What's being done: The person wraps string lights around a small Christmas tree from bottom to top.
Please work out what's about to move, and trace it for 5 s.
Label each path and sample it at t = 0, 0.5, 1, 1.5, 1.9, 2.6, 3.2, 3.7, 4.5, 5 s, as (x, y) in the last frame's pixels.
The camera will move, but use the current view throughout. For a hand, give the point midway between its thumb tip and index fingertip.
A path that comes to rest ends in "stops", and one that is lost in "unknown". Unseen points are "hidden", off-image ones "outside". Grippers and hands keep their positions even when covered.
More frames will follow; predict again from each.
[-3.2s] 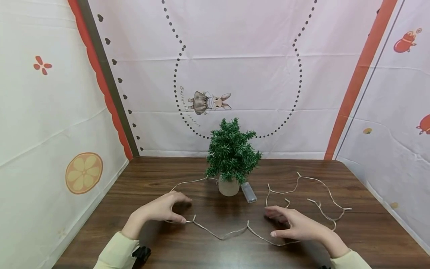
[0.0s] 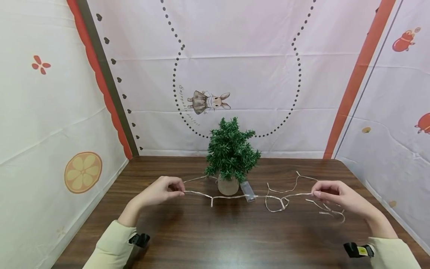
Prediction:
white string lights with battery box: (280, 198) (286, 191) (286, 182) (286, 177) (287, 173) (287, 167) (287, 162) (286, 165) (280, 173) (280, 174)
left hand: (181, 195) (179, 190) (175, 181) (174, 173) (177, 163) (196, 145) (194, 144) (212, 149) (222, 160) (228, 164)
right hand: (313, 197) (328, 190) (337, 184) (342, 181) (353, 172) (355, 155) (360, 149) (358, 133) (351, 116) (346, 115)

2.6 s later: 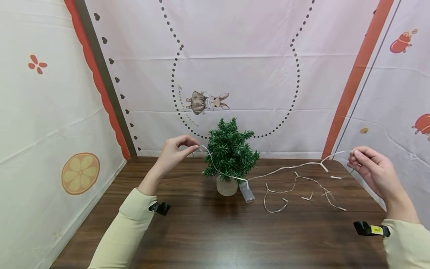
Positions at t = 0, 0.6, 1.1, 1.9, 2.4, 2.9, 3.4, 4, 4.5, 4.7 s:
white string lights with battery box: (286, 168) (286, 163) (285, 166) (279, 174) (279, 175) (280, 176) (279, 177) (278, 180) (290, 170) (290, 167)
left hand: (195, 146) (193, 144) (211, 150) (221, 160) (227, 165) (227, 167) (218, 150) (273, 144) (298, 143) (304, 144)
right hand: (353, 156) (359, 150) (356, 134) (349, 117) (344, 116) (343, 115) (342, 116) (339, 120) (333, 122) (331, 122)

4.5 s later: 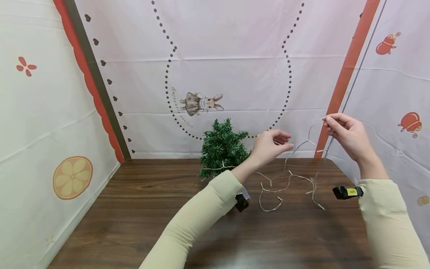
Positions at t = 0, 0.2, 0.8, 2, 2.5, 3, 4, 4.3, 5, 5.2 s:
white string lights with battery box: (284, 169) (284, 166) (281, 164) (274, 165) (272, 156) (266, 148) (255, 154) stops
left hand: (291, 142) (297, 143) (300, 141) (279, 118) (265, 109) (254, 103) (235, 94) (227, 96) (209, 105) (205, 107)
right hand: (324, 121) (322, 122) (320, 124) (322, 138) (329, 143) (345, 150) (344, 134) (332, 126) (310, 115) (304, 114)

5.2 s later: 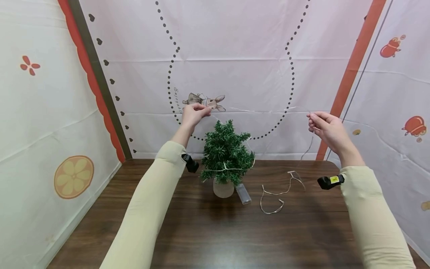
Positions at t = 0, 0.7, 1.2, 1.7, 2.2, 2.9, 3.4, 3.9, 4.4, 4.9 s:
left hand: (207, 108) (195, 114) (191, 116) (186, 124) (184, 134) (185, 150) (192, 157) (201, 158) (206, 138) (259, 137)
right hand: (307, 116) (292, 107) (283, 111) (284, 121) (288, 130) (297, 153) (311, 163) (323, 163) (323, 153) (318, 149)

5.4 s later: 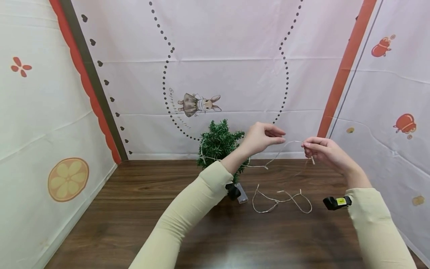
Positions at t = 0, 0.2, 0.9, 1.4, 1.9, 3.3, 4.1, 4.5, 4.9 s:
white string lights with battery box: (249, 164) (250, 165) (250, 164) (248, 162) (244, 152) (236, 152) (234, 155) stops
left hand: (283, 137) (285, 140) (280, 138) (258, 122) (247, 111) (213, 105) (197, 116) (194, 117) (192, 122)
right hand: (303, 146) (300, 146) (299, 148) (317, 151) (329, 153) (329, 128) (306, 117) (304, 115) (303, 119)

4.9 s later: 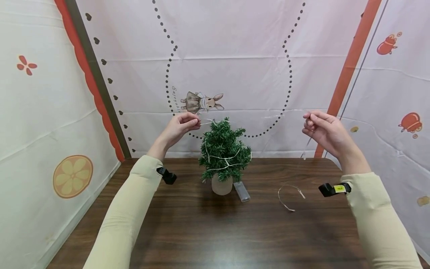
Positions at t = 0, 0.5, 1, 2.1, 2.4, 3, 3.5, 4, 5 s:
white string lights with battery box: (236, 153) (236, 153) (237, 153) (237, 151) (238, 151) (238, 151) (223, 146) (225, 148) (238, 151)
left hand: (195, 121) (192, 127) (191, 131) (199, 139) (197, 126) (242, 119) (280, 130) (287, 140) (244, 106)
right hand: (307, 118) (305, 129) (302, 141) (314, 151) (316, 145) (311, 139) (305, 139) (299, 141) (309, 142)

